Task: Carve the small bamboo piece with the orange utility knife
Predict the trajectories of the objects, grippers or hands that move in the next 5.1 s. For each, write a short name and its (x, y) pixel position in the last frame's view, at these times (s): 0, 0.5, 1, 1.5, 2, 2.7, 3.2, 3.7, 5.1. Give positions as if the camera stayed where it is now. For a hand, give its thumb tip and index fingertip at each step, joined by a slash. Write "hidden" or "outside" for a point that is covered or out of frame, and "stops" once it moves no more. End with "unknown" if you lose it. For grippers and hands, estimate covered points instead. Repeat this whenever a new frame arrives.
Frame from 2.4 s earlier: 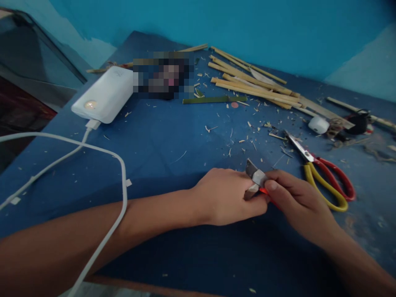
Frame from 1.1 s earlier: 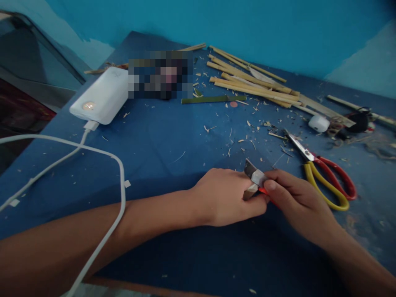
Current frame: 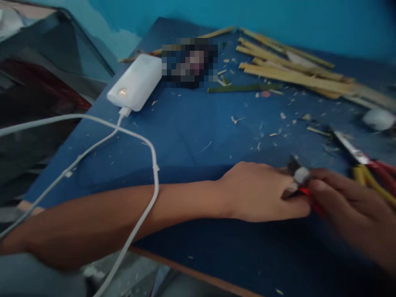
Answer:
orange utility knife: (304, 183) (303, 179) (295, 179) (287, 184) (283, 185) (284, 171) (290, 171) (290, 173) (293, 174)
small bamboo piece: (289, 191) (287, 186) (283, 184) (273, 184) (270, 184) (269, 176) (272, 176) stops
left hand: (313, 201)/(291, 202) (308, 199)/(284, 202) (310, 194)/(279, 194) (313, 199)/(278, 200) (309, 200)/(273, 198) (282, 180)/(264, 186) (289, 171)/(282, 191) (287, 180)/(282, 191) (289, 183)/(283, 194)
right hand: (302, 182)/(288, 184) (300, 179)/(286, 183) (298, 175)/(288, 189) (291, 181)/(282, 194) (286, 182)/(278, 194) (292, 171)/(280, 178) (297, 170)/(283, 177) (296, 173)/(284, 182) (298, 174)/(285, 184)

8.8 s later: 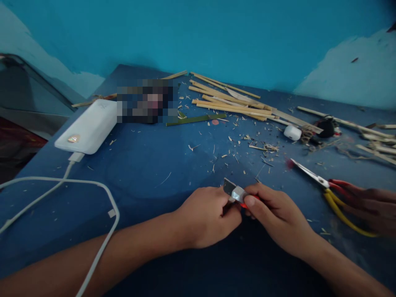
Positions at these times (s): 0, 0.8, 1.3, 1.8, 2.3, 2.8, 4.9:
orange utility knife: (243, 199) (243, 199) (243, 199) (243, 199) (244, 200) (244, 195) (248, 162)
small bamboo piece: (228, 206) (228, 208) (228, 208) (228, 208) (229, 208) (228, 202) (231, 143)
left hand: (236, 209)/(235, 215) (238, 214)/(229, 220) (239, 212)/(230, 218) (242, 213)/(231, 219) (241, 212)/(231, 216) (250, 208)/(228, 216) (244, 149)/(239, 153)
right hand: (244, 199)/(241, 208) (244, 198)/(241, 209) (244, 198)/(241, 209) (244, 199)/(242, 209) (244, 200)/(242, 210) (248, 195)/(242, 193) unknown

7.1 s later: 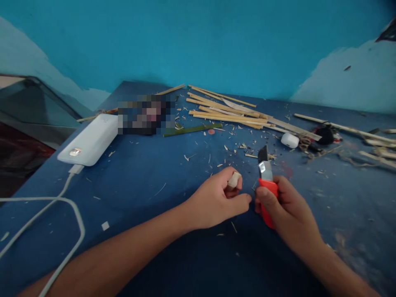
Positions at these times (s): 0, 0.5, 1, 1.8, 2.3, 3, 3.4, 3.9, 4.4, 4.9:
orange utility knife: (267, 186) (262, 190) (252, 191) (257, 187) (258, 186) (255, 186) (251, 189) (251, 191) (257, 186) (253, 192)
small bamboo piece: (234, 180) (235, 179) (233, 181) (234, 177) (235, 169) (238, 176) (235, 182) (233, 186) (236, 183) (236, 184)
left hand: (251, 199)/(239, 190) (247, 198)/(238, 189) (247, 203)/(241, 191) (241, 194)/(237, 187) (241, 174)/(238, 182) (240, 182)/(241, 191) (252, 199)/(246, 188) (259, 202)/(243, 192) (253, 196)/(233, 195) (257, 201)/(247, 192)
right hand: (258, 187)/(259, 192) (257, 189)/(255, 200) (252, 192)/(257, 211) (256, 181)/(261, 203) (257, 179)/(258, 199) (254, 182)/(257, 202) (251, 185)/(256, 204) (252, 186)/(258, 207) (260, 179)/(262, 203) (254, 186)/(260, 210)

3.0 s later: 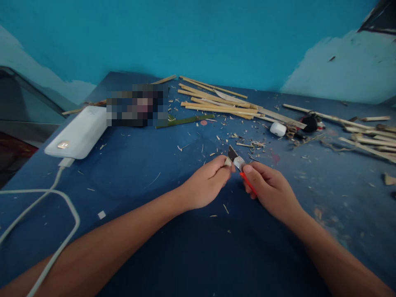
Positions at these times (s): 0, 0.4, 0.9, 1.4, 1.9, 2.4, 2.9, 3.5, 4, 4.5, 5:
small bamboo piece: (228, 163) (225, 168) (223, 172) (226, 169) (225, 170) (225, 173) stops
left hand: (229, 168)/(231, 177) (240, 182)/(235, 174) (246, 184)/(232, 177) (242, 180)/(223, 180) (244, 184)/(236, 176) (246, 186)/(238, 182) (246, 189)/(226, 183) (246, 188)/(225, 181) (246, 183)/(221, 181) (247, 186)/(229, 177) (249, 185)/(223, 180)

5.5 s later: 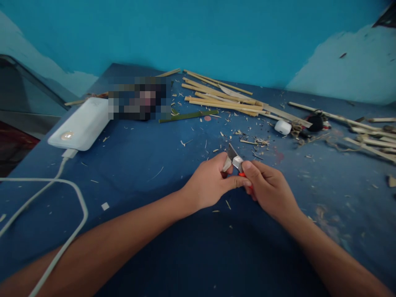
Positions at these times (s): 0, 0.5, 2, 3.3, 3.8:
left hand: (252, 181)/(230, 173) (250, 185)/(227, 176) (248, 185)/(227, 178) (249, 188)/(234, 172) (249, 188)/(233, 173)

